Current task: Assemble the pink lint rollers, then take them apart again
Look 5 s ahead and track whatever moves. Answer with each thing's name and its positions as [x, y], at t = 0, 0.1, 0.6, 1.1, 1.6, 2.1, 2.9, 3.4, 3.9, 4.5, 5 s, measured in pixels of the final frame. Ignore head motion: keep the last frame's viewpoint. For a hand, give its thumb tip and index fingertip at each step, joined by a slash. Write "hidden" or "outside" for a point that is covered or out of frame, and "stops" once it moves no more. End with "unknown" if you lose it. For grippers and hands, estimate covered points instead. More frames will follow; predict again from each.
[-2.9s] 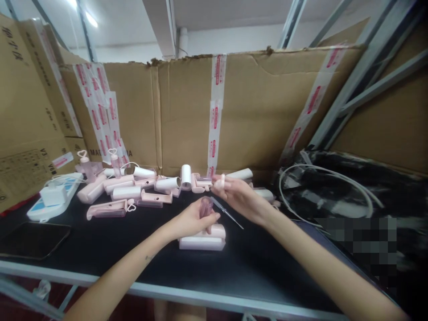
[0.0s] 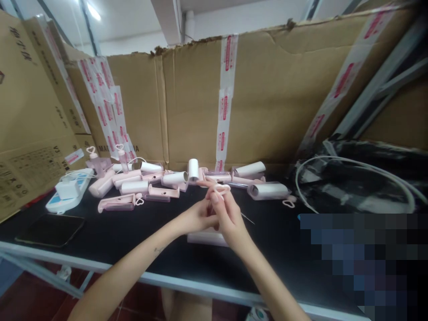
pink lint roller with purple handle: [204, 237] [204, 238] [202, 231] [118, 215] [129, 201] stops
pink heart-loop handle cap: [218, 191] [217, 193] [208, 190] [108, 179] [118, 165] stops
white adhesive roll: [193, 169] [193, 169] [193, 169] [193, 169] [193, 166] [217, 203] [213, 213] [215, 225] [209, 225] [204, 221] [207, 205]
translucent purple roller cover: [193, 180] [193, 180] [193, 180] [193, 180] [193, 176] [221, 211] [203, 212] [197, 194] stops
round pink end plug: hidden hidden hidden hidden hidden hidden hidden hidden hidden [207, 215] [215, 222]
left hand: [226, 217]/[225, 210] [227, 217]/[224, 210] [198, 246]/[198, 209] [116, 217]/[112, 201] [134, 204]/[116, 183] [205, 217]/[195, 182] [206, 228]/[205, 195] [220, 240]/[207, 191] [220, 239]/[213, 220] [218, 237]/[214, 209] [192, 189]/[214, 205]
right hand: [211, 195]/[201, 192] [210, 195]/[199, 188] [279, 194]/[269, 189] [250, 199]/[242, 200] [192, 182]/[187, 169] [240, 210]/[225, 204] [216, 225]/[203, 202] [232, 231]/[215, 208] [200, 200]/[193, 200] [216, 228]/[200, 213] [223, 227]/[218, 226]

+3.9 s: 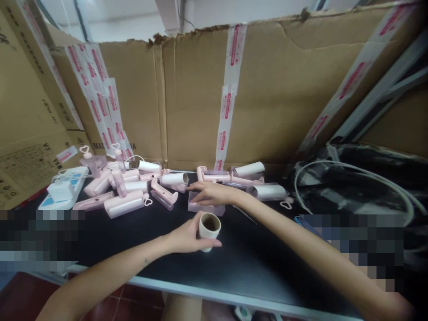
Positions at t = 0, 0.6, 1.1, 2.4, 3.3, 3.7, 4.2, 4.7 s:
white adhesive roll: [209, 231] [205, 228] [208, 213] [203, 227] [202, 220] [225, 203] [209, 221] [200, 226]
round pink end plug: hidden [209, 223] [217, 231] [204, 216] [204, 212] [236, 193] [212, 208] [200, 211]
left hand: [221, 247]/[213, 225] [219, 244]/[215, 214] [193, 195]/[215, 210] [214, 239]/[205, 212] [207, 230]/[202, 209] [217, 250]/[205, 204] [212, 249]/[203, 204] [212, 236]/[195, 201]
right hand: [200, 203]/[193, 203] [218, 236]/[202, 222] [225, 237]/[221, 237] [210, 211]/[202, 210] [204, 225]/[197, 206] [228, 204]/[225, 190] [209, 224]/[203, 212] [185, 193]/[176, 190]

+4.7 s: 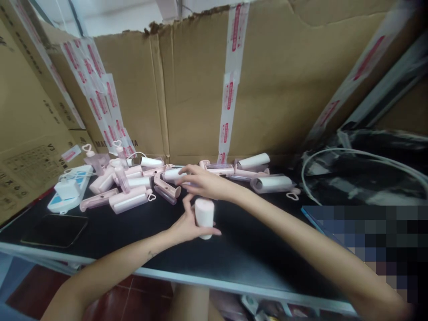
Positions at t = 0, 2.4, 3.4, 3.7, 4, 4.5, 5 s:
white adhesive roll: [205, 219] [182, 190] [186, 196] [193, 201] [188, 196] [184, 193] [197, 205]
pink roller frame: [167, 187] [167, 187] [167, 187] [167, 187] [167, 187] [223, 240] [218, 213]
round pink end plug: [205, 205] [173, 177] [178, 187] [188, 191] [181, 186] [174, 180] [187, 190]
round pink end plug: hidden outside [193, 205] [199, 211] [195, 206] [195, 207] [207, 222]
left hand: [217, 229]/[199, 195] [191, 187]/[179, 181] [191, 186]/[190, 191] [198, 190]/[199, 199] [195, 187]/[192, 191] [196, 191]/[178, 180] [206, 203]/[187, 187]
right hand: [188, 187]/[179, 185] [212, 301]/[201, 294] [205, 219]/[193, 211] [211, 222]/[199, 218] [206, 218]/[192, 213] [217, 220]/[213, 212] [223, 196]/[218, 184]

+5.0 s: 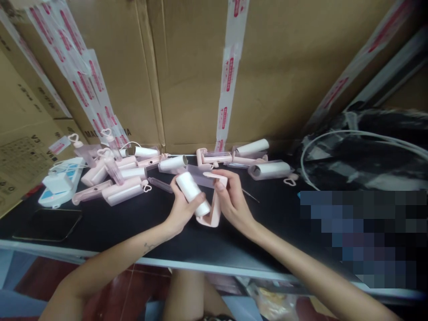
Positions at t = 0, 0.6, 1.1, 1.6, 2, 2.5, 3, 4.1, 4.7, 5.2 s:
white adhesive roll: [193, 194] [203, 205] [198, 201] [204, 208] [207, 220] [208, 220] [200, 197] [218, 201] [213, 210] hidden
translucent purple roller cover: [199, 176] [199, 176] [199, 176] [199, 176] [199, 176] [199, 176] [199, 176] [221, 214] [215, 218] [218, 214]
pink roller frame: [215, 202] [225, 211] [206, 216] [211, 218] [218, 233] [217, 228] [208, 195] [213, 193] [209, 204] [217, 201]
left hand: [202, 192]/[182, 176] [215, 215]/[198, 182] [197, 221]/[200, 182] [209, 233]/[207, 187] [216, 247]/[215, 205] [212, 249]/[210, 210] [207, 217]/[196, 173] [208, 217]/[200, 187] [206, 218]/[204, 190] [206, 217]/[209, 191]
right hand: [220, 184]/[215, 172] [220, 190]/[216, 181] [210, 199]/[205, 190] [216, 204]/[214, 201] [225, 212]/[225, 215] [222, 209]/[223, 215] [216, 207]/[203, 174] [217, 188]/[205, 183] [215, 195]/[203, 183] [242, 163]/[239, 162]

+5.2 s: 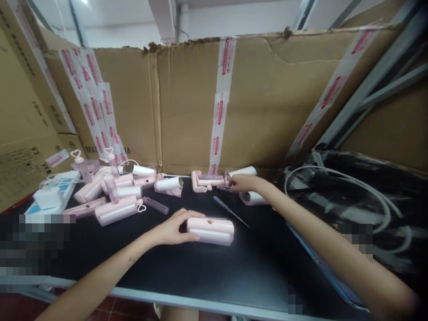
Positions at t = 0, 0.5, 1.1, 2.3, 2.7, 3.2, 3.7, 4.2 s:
translucent purple handle tube: [227, 187] [218, 208] [212, 215] [213, 210] [214, 209] [212, 211] stops
pink heart-loop handle cap: [201, 189] [201, 189] hidden hidden [227, 175] [218, 194] [220, 197] [215, 192]
left hand: [198, 241]/[202, 214] [197, 240]/[197, 216] stops
right hand: [232, 187]/[230, 186] [222, 210]/[221, 203] [214, 222]/[216, 217] [216, 190]/[208, 187] [222, 181]/[214, 173] [221, 198]/[207, 197] [216, 197]/[208, 199] [215, 196]/[207, 196]

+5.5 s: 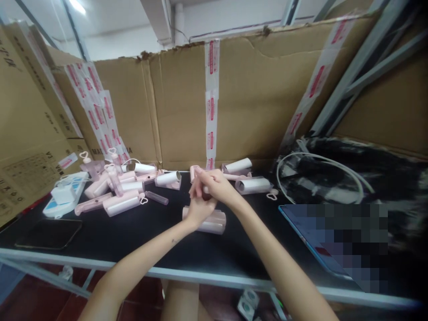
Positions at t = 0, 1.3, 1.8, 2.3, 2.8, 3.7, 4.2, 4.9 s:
translucent purple roller cover: [209, 228] [206, 227] [199, 182] [175, 168] [172, 170] stops
pink roller frame: [209, 218] [208, 219] [199, 172] [174, 162] stops
translucent purple handle tube: hidden [208, 198] [209, 164] [169, 152] [172, 154] stops
pink heart-loop handle cap: [206, 188] [208, 183] [221, 150] [163, 141] [171, 142] stops
white adhesive roll: [167, 178] [167, 178] [167, 178] [167, 178] [167, 177] [203, 217] stops
translucent purple roller cover: [173, 185] [173, 185] [173, 185] [173, 185] [172, 185] [191, 194] stops
round pink end plug: hidden hidden hidden hidden hidden [207, 197] [208, 205] [204, 208]
left hand: [220, 193]/[216, 189] [221, 202]/[211, 195] unknown
right hand: [193, 167]/[199, 195] [220, 177]/[207, 169] [205, 189]/[203, 172] [179, 162]/[179, 158] [175, 182]/[174, 171] [203, 198]/[200, 196] [204, 195]/[204, 195] [199, 200]/[198, 202]

